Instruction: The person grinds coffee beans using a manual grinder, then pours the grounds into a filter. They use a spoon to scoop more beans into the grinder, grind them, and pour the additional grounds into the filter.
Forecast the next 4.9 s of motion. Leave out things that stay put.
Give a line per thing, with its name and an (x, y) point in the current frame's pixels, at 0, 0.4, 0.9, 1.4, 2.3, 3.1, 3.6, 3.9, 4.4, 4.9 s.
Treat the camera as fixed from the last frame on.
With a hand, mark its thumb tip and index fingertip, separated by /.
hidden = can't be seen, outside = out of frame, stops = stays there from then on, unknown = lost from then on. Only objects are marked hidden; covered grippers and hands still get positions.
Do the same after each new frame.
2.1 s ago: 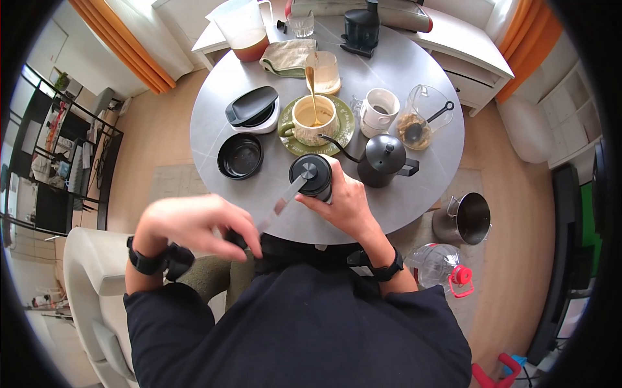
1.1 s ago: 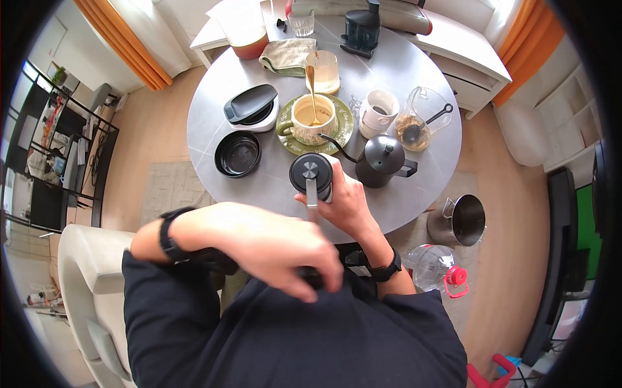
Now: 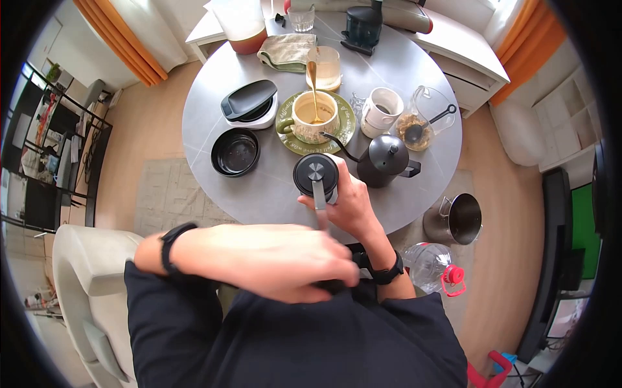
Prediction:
left hand: (320, 300)/(343, 284) (223, 179)/(228, 158) (379, 127)/(387, 102) (250, 281)/(266, 265) (409, 216)/(429, 169) (311, 103)/(310, 80) (362, 293)/(381, 273) (228, 240)/(245, 231) (382, 137)/(388, 108) (251, 274)/(274, 261)

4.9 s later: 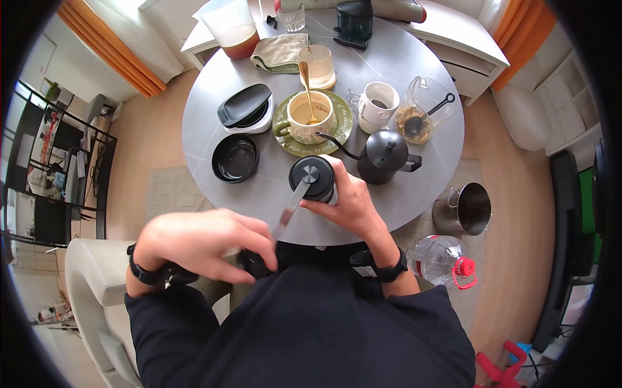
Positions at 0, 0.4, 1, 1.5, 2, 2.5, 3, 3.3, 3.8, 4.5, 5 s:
left hand: (250, 280)/(272, 267) (269, 110)/(271, 98) (369, 288)/(395, 259) (225, 189)/(240, 179) (384, 121)/(383, 110) (282, 296)/(309, 281) (258, 121)/(258, 109) (382, 131)/(391, 108) (267, 295)/(294, 274) (363, 120)/(373, 96) (258, 290)/(279, 275)

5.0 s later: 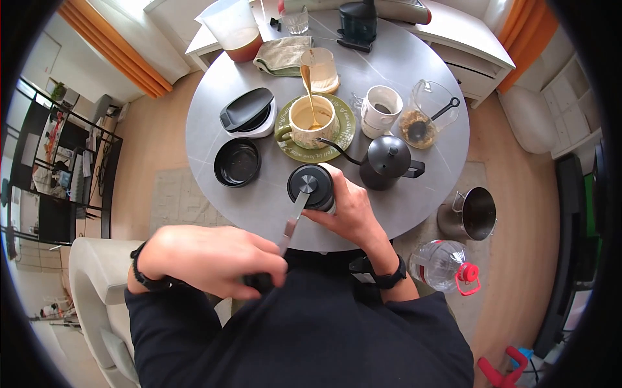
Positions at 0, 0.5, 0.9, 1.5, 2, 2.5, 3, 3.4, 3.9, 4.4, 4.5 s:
black manual coffee grinder with crank: (312, 189) (312, 188) (311, 174) (312, 188) (312, 188) (311, 188) (312, 187) (311, 177) (312, 189) stops
left hand: (253, 296)/(275, 282) (301, 101)/(300, 85) (391, 255)/(411, 236) (213, 221)/(224, 200) (339, 113)/(353, 84) (286, 311)/(312, 304) (273, 115)/(280, 94) (397, 250)/(424, 217) (218, 200)/(227, 195) (244, 180)/(243, 161) (249, 162)/(249, 144)

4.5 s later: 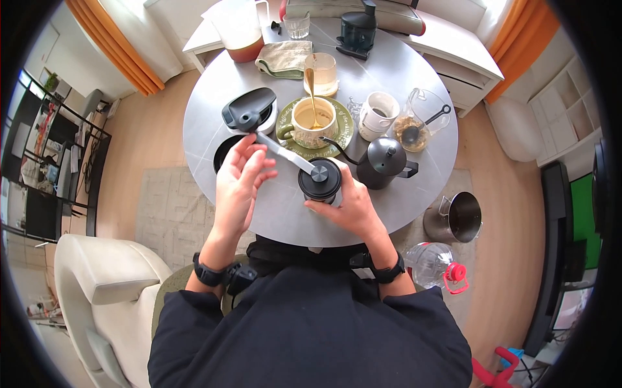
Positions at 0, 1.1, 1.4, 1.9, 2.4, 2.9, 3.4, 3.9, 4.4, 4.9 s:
left hand: (260, 153)/(258, 138) (271, 247)/(277, 221) (260, 137)/(247, 119) (408, 173)/(420, 146) (249, 262)/(262, 247) (335, 103)/(331, 85) (363, 285)/(384, 267) (257, 140)/(258, 124) (403, 211)/(428, 188) (240, 228)/(251, 214)
right hand: (305, 202)/(326, 161) (308, 200)/(330, 159) (309, 201)/(331, 160) (317, 200)/(333, 164) (308, 202)/(329, 160) stops

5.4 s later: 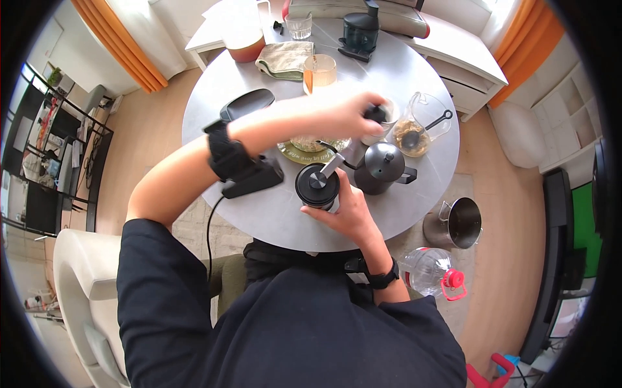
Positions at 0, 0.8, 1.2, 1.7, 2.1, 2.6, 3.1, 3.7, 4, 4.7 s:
left hand: (374, 132)/(380, 106) (244, 148)/(250, 132) (392, 145)/(398, 125) (266, 295)/(288, 287) (234, 159)/(243, 129) (321, 216)/(319, 183) (329, 214)/(324, 194) (329, 212)/(321, 196) (326, 214)/(325, 191) (329, 212)/(323, 196)
right hand: (304, 208)/(323, 166) (303, 207)/(324, 165) (302, 208)/(323, 168) (302, 208)/(324, 165) (302, 208)/(324, 168) (316, 213)/(324, 175) (244, 161)/(218, 152) (394, 255)/(388, 225) (258, 264)/(241, 248) (389, 275)/(378, 254)

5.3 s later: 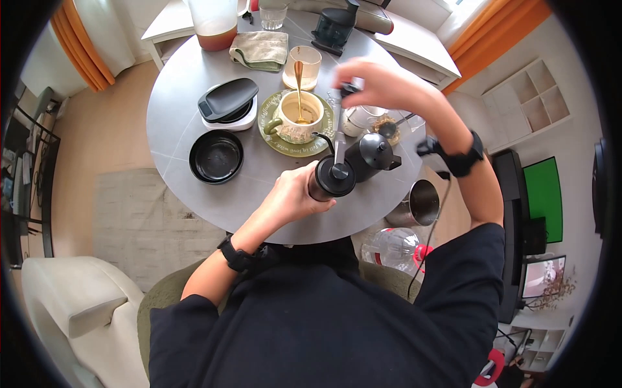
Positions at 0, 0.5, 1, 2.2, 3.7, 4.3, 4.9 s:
right hand: (347, 111)/(337, 89) (355, 290)/(350, 275) (348, 111)/(352, 88) (415, 189)/(412, 163) (273, 237)/(264, 222) (414, 228)/(416, 203) (301, 108)/(297, 83)

